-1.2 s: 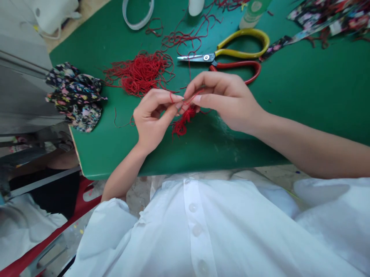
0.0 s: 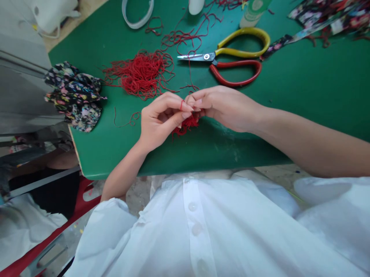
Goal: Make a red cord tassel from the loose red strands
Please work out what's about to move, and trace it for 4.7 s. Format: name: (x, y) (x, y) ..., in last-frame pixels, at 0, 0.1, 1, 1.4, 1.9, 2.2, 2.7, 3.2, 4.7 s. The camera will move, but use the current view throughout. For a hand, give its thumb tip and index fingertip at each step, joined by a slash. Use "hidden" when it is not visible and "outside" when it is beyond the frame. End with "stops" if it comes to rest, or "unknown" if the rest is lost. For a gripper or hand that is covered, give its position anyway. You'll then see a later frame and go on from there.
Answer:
red cord tassel bundle: (187, 122) (186, 122) (182, 111) (181, 107) (180, 122) (181, 121) (184, 119) (183, 117) (180, 139)
left hand: (191, 110)/(187, 110) (190, 110)/(186, 109) (152, 75)/(158, 100) (149, 73)/(155, 99) (182, 105)/(182, 109) (180, 105)/(190, 102) (194, 110)/(193, 121) (193, 103)/(185, 127) (197, 102)/(187, 119)
right hand: (191, 104)/(195, 113) (191, 101)/(193, 113) (210, 51)/(227, 77) (206, 58)/(229, 82) (185, 129)/(195, 134) (197, 100)/(206, 120) (208, 68)/(215, 96) (220, 66)/(224, 94) (206, 63)/(213, 57)

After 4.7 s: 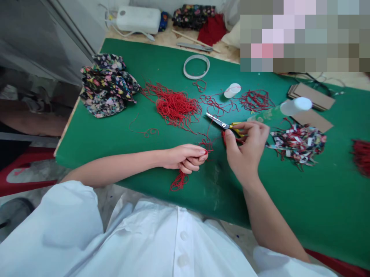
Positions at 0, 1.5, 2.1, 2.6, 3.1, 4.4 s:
left hand: (212, 152)/(197, 158) (206, 154)/(197, 160) (210, 152)/(202, 163) (210, 152)/(196, 160) (205, 154)/(197, 160) (205, 161)/(195, 160)

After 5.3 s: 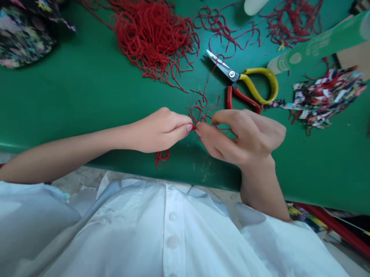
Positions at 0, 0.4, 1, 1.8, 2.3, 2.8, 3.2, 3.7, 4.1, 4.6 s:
red cord tassel bundle: (176, 138) (176, 140) (186, 132) (183, 134) (184, 132) (188, 135) (187, 132) (179, 128) (176, 133) (177, 133)
left hand: (192, 127)/(175, 138) (192, 130)/(184, 145) (198, 129)/(183, 139) (200, 127)/(183, 137) (201, 130)/(186, 138) (204, 136)/(181, 145) (197, 131)/(182, 139) (194, 121)/(176, 136) (196, 109)/(176, 129) (193, 120)/(173, 133)
right hand: (207, 125)/(202, 130) (203, 122)/(195, 123) (199, 120)/(204, 126) (190, 133)/(202, 140) (196, 128)/(195, 138) (197, 135)/(199, 141) (193, 132)/(199, 142) (179, 141)/(190, 142) (210, 114)/(190, 136) (193, 133)/(187, 137)

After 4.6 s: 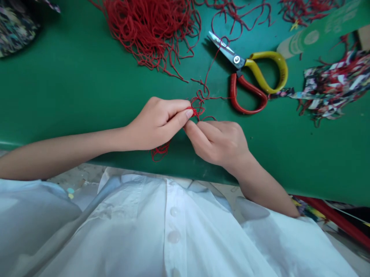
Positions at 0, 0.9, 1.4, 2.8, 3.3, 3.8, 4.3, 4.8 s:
red cord tassel bundle: (176, 126) (181, 126) (192, 126) (189, 123) (191, 128) (194, 131) (170, 118) (182, 132)
left hand: (193, 111)/(171, 126) (197, 119)/(182, 132) (192, 119)/(180, 126) (199, 127)/(193, 131) (197, 128)/(182, 133) (195, 126)/(178, 132) (194, 123)/(174, 135) (201, 138)/(186, 152)
right hand: (193, 127)/(187, 131) (199, 111)/(194, 120) (196, 111)/(196, 127) (205, 119)/(195, 129) (198, 117)/(197, 132) (192, 119)/(196, 137) (193, 121)/(201, 138) (196, 138)/(194, 147)

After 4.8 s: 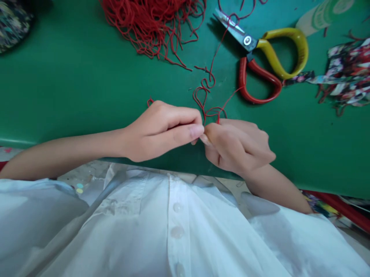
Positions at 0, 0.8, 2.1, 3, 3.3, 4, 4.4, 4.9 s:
red cord tassel bundle: (185, 125) (177, 122) (199, 127) (193, 122) (196, 126) (198, 124) (195, 123) (196, 121)
left hand: (206, 130)/(190, 146) (197, 123)/(184, 138) (199, 124)/(186, 131) (202, 123)/(193, 138) (195, 125)/(186, 134) (197, 122)/(189, 122) (195, 125)/(187, 122) (197, 120)/(186, 129)
right hand: (201, 131)/(199, 141) (204, 120)/(215, 137) (193, 114)/(204, 137) (206, 114)/(204, 131) (200, 111)/(204, 132) (197, 107)/(197, 130) (202, 107)/(202, 124) (199, 110)/(205, 126)

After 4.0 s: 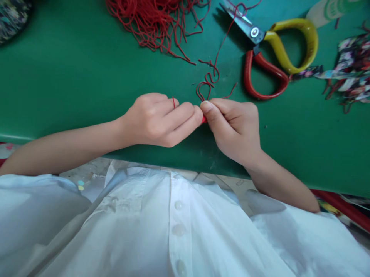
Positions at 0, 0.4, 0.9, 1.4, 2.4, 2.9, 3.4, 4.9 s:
red cord tassel bundle: (201, 120) (198, 118) (200, 116) (203, 123) (197, 120) (192, 115) (203, 122) (196, 116)
left hand: (201, 117)/(192, 118) (198, 121)/(190, 118) (201, 115)/(189, 125) (205, 121)/(187, 123) (210, 126)/(190, 131) (204, 117)/(191, 126) (200, 115)/(184, 121) (209, 117)/(199, 125)
right hand: (201, 101)/(200, 126) (207, 101)/(205, 120) (203, 105)/(209, 122) (200, 103)/(206, 129) (205, 113)/(211, 126) (205, 102)/(212, 122) (201, 102)/(209, 130) (202, 115)/(209, 118)

